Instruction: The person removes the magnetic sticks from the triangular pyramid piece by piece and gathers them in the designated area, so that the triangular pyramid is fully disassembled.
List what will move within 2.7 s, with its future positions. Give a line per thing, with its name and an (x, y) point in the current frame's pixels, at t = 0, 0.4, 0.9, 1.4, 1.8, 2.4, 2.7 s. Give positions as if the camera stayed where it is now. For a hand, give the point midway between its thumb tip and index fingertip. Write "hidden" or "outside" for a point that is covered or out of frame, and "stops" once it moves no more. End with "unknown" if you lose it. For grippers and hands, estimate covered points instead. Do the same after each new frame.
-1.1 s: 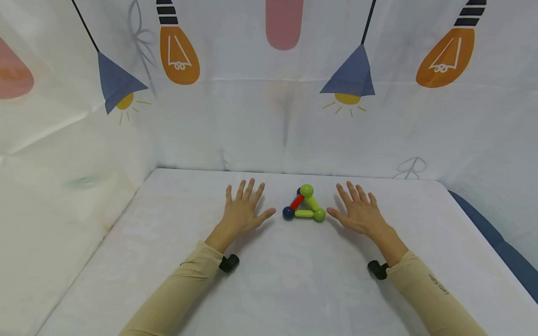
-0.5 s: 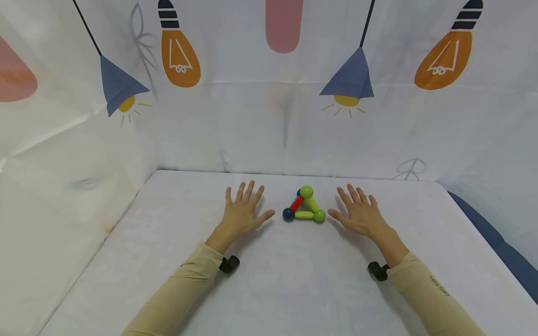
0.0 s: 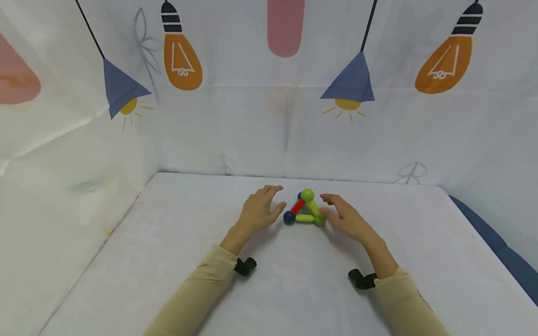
green ball: (308, 195) (308, 195) (307, 196) (306, 195) (291, 187) (272, 199) (272, 202)
red magnetic stick: (298, 206) (298, 206) (297, 205) (297, 204) (291, 204) (282, 209) (282, 212)
light blue magnetic stick: hidden hidden hidden hidden (298, 193) (285, 198) (286, 199)
lime green magnetic stick: (314, 207) (313, 207) (312, 207) (312, 206) (313, 205) (331, 204) (335, 218)
left hand: (285, 198) (308, 197) (311, 198) (311, 197) (296, 189) (276, 199) (274, 202)
right hand: (323, 205) (311, 208) (310, 208) (311, 207) (313, 205) (328, 206) (336, 218)

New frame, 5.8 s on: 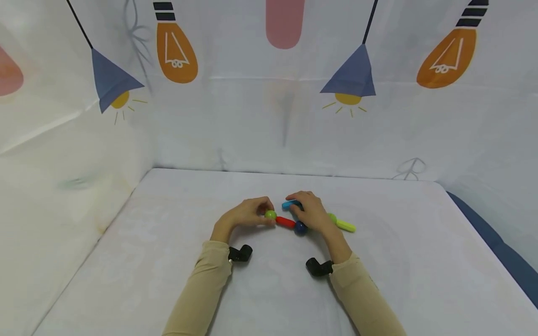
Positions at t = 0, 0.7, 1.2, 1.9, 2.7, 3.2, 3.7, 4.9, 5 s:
green ball: (271, 216) (270, 215) (269, 206) (271, 193) stops
red magnetic stick: (286, 222) (283, 221) (284, 225) (287, 227) (285, 228) (289, 227) (266, 214) hidden hidden
light blue magnetic stick: (290, 204) (291, 203) (290, 205) (292, 206) (292, 206) (293, 205) (292, 207) (293, 213) (292, 216)
dark blue ball: (300, 228) hidden hidden hidden (301, 225) (302, 226) (303, 226) (306, 235) (306, 238)
left hand: (274, 220) (274, 221) (273, 208) (273, 194) (292, 228) (292, 231) (268, 217) (270, 208) (279, 210)
right hand: (289, 204) (281, 223) (280, 228) (295, 230) (298, 231) (298, 230) (299, 232) (308, 210) (307, 211)

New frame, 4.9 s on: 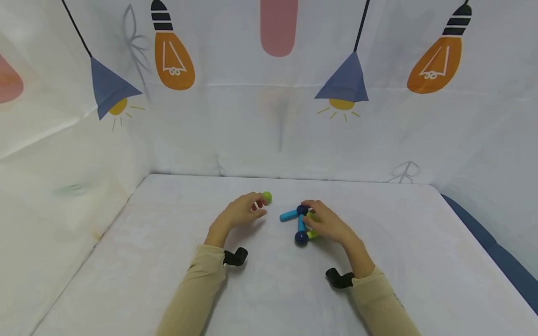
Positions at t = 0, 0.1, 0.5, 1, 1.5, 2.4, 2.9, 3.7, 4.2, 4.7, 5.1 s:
light blue magnetic stick: (288, 216) (287, 218) (288, 224) (286, 226) (269, 219) (244, 218) stops
dark blue ball: (302, 210) (301, 212) (299, 217) (299, 218) (299, 218) (299, 218) (298, 219) (297, 221) (289, 225) stops
light blue magnetic stick: (301, 223) (301, 225) (301, 233) (302, 234) (302, 234) (303, 233) (302, 234) (302, 236) (296, 241) stops
dark blue ball: (301, 238) (301, 241) (304, 248) (305, 249) (305, 248) (305, 249) (305, 250) (306, 252) (303, 257) (307, 251) (308, 251)
lime green magnetic stick: (313, 234) (312, 236) (316, 242) (317, 243) (316, 242) (316, 243) (317, 243) (318, 243) (313, 247) (318, 242) (318, 241)
lime green magnetic stick: (311, 215) (310, 217) (311, 221) (312, 222) (311, 221) (311, 221) (311, 222) (310, 224) (303, 227) (309, 223) (309, 225)
left hand: (266, 211) (275, 213) (292, 227) (289, 228) (272, 223) (247, 221) (246, 220) (279, 221) (293, 229) stops

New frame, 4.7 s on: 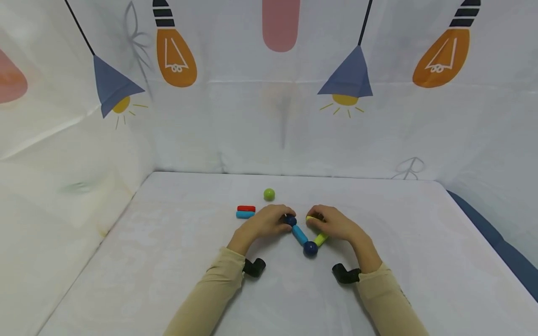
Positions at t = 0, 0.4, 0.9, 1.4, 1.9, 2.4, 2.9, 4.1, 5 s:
dark blue ball: (290, 220) (290, 220) (289, 220) (287, 218) (274, 195) (251, 191) (256, 194) stops
light blue magnetic stick: (299, 235) (300, 234) (298, 233) (297, 236) (296, 235) (296, 237) (291, 234) (291, 233) (277, 231)
dark blue ball: (310, 248) (311, 248) (310, 248) (314, 248) (312, 246) (310, 243) (306, 237) (306, 233) (306, 231)
lime green magnetic stick: hidden hidden (349, 225) (347, 221) (346, 221) (354, 225) (354, 229) (359, 232) (360, 233)
left hand: (295, 224) (294, 225) (294, 225) (293, 222) (278, 198) (254, 191) (258, 193) (298, 235) (279, 235)
right hand: (309, 223) (310, 217) (297, 234) (296, 236) (297, 237) (300, 245) (294, 239) (299, 239) (300, 239)

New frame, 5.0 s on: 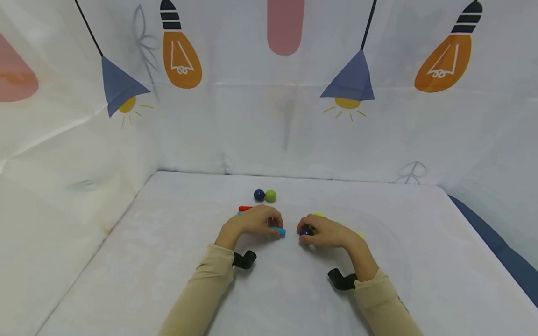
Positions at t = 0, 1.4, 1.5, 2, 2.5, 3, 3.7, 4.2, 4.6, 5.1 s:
light blue magnetic stick: (278, 231) (250, 220) stops
dark blue ball: (307, 232) (306, 235) (308, 235) (305, 233) (295, 232) (296, 231) (295, 231) (286, 217) (262, 193) (246, 191)
lime green magnetic stick: hidden (318, 232) (321, 230) (318, 230) (309, 231) (309, 231) (309, 232) (309, 233) stops
left hand: (280, 236) (249, 224) (249, 224) (259, 220) (301, 238) (299, 238) (300, 237) (290, 220) (266, 195) (248, 191)
right hand: (301, 240) (314, 233) (316, 234) (314, 235) (305, 236) (304, 236) (304, 237) (305, 239) stops

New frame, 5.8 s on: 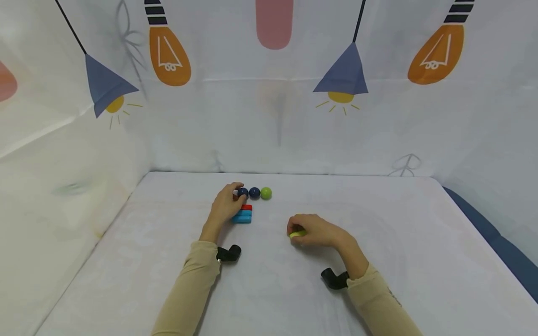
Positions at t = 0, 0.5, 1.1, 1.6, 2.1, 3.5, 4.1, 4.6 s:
lime green magnetic stick: (297, 234) (298, 233) (299, 232) (299, 232) (296, 240) (288, 231) (276, 232) (250, 222)
left hand: (243, 191) (246, 180) (245, 192) (272, 199) (298, 227) (286, 237) (273, 234) (247, 226)
right hand: (292, 241) (291, 240) (290, 239) (290, 238) (298, 237) (301, 229) stops

